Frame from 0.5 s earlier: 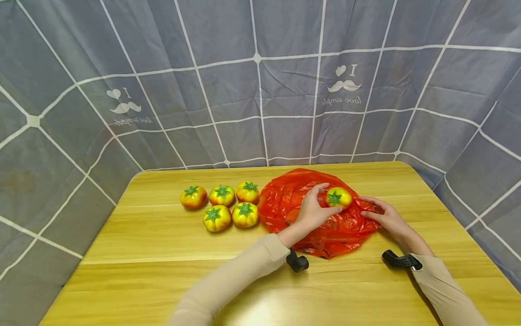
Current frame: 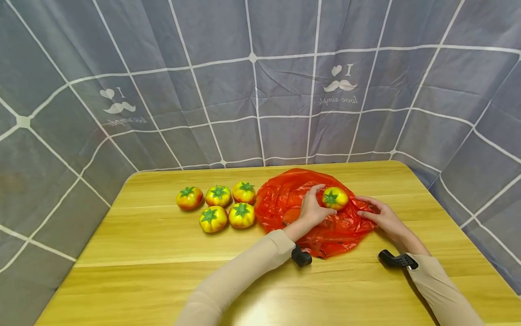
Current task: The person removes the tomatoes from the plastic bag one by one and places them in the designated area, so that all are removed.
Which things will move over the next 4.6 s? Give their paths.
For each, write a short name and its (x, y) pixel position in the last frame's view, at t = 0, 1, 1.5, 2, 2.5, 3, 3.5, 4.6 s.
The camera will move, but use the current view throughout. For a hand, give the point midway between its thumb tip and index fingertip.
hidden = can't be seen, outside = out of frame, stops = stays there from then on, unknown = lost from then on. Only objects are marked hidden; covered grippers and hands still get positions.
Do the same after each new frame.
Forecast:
yellow-red tomato: (335, 197) (334, 198) (335, 198) (334, 198) (334, 198) (332, 195) (322, 191) (268, 192)
left hand: (329, 198) (333, 198) (332, 198) (331, 198) (331, 198) (330, 195) (320, 193) (266, 193)

